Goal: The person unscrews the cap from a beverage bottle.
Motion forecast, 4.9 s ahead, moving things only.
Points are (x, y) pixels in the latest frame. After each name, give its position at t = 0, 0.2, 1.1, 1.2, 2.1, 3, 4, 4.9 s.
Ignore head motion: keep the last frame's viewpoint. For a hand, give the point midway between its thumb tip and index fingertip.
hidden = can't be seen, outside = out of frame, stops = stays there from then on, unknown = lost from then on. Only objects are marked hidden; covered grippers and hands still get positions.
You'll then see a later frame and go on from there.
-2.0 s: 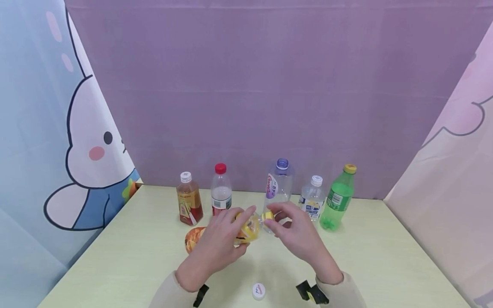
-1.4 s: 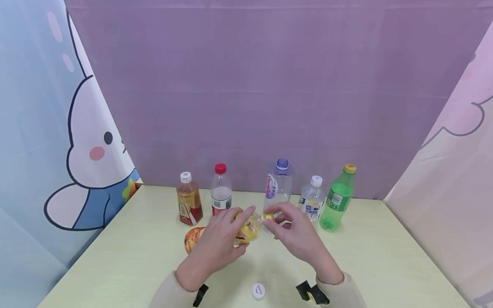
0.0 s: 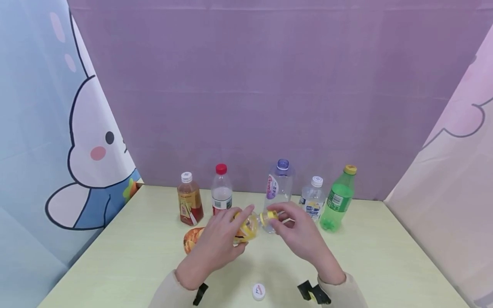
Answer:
orange juice bottle with yellow label: (223, 232) (223, 231) (223, 228) (224, 227) (227, 225) (229, 221) (238, 209) (248, 206)
yellow bottle cap: (272, 216) (274, 214) (278, 239) (278, 243) (278, 279) (279, 291) stops
left hand: (250, 227) (249, 226) (245, 221) (244, 220) (242, 215) (237, 207) (241, 193) (250, 191)
right hand: (267, 216) (270, 216) (274, 240) (274, 245) (274, 285) (273, 296) (286, 262) (315, 198)

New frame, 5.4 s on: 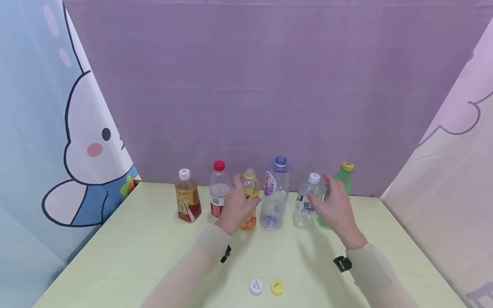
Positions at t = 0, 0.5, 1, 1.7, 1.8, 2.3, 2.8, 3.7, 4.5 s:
clear bottle with blue, white and yellow label: (307, 202) (307, 202) (307, 202) (305, 206) (305, 207) (304, 210) (301, 213) (282, 214) (270, 211)
white bottle cap: (314, 178) (315, 178) (314, 178) (312, 182) (312, 182) (311, 186) (310, 189) (301, 189) (292, 191)
left hand: (249, 186) (250, 186) (251, 186) (249, 185) (249, 185) (246, 189) (244, 197) (252, 216) (260, 218)
right hand: (316, 184) (310, 186) (309, 189) (307, 193) (308, 194) (306, 197) (305, 201) (292, 202) (279, 201)

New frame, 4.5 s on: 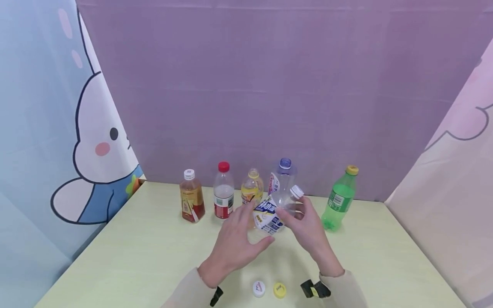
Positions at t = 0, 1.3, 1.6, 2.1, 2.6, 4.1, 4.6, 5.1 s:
clear bottle with blue, white and yellow label: (274, 212) (267, 215) (266, 213) (266, 216) (269, 219) stops
white bottle cap: (297, 192) (291, 194) (292, 193) (293, 197) (297, 204) (297, 209) stops
right hand: (283, 203) (278, 205) (279, 204) (294, 197) (296, 201) (294, 204) stops

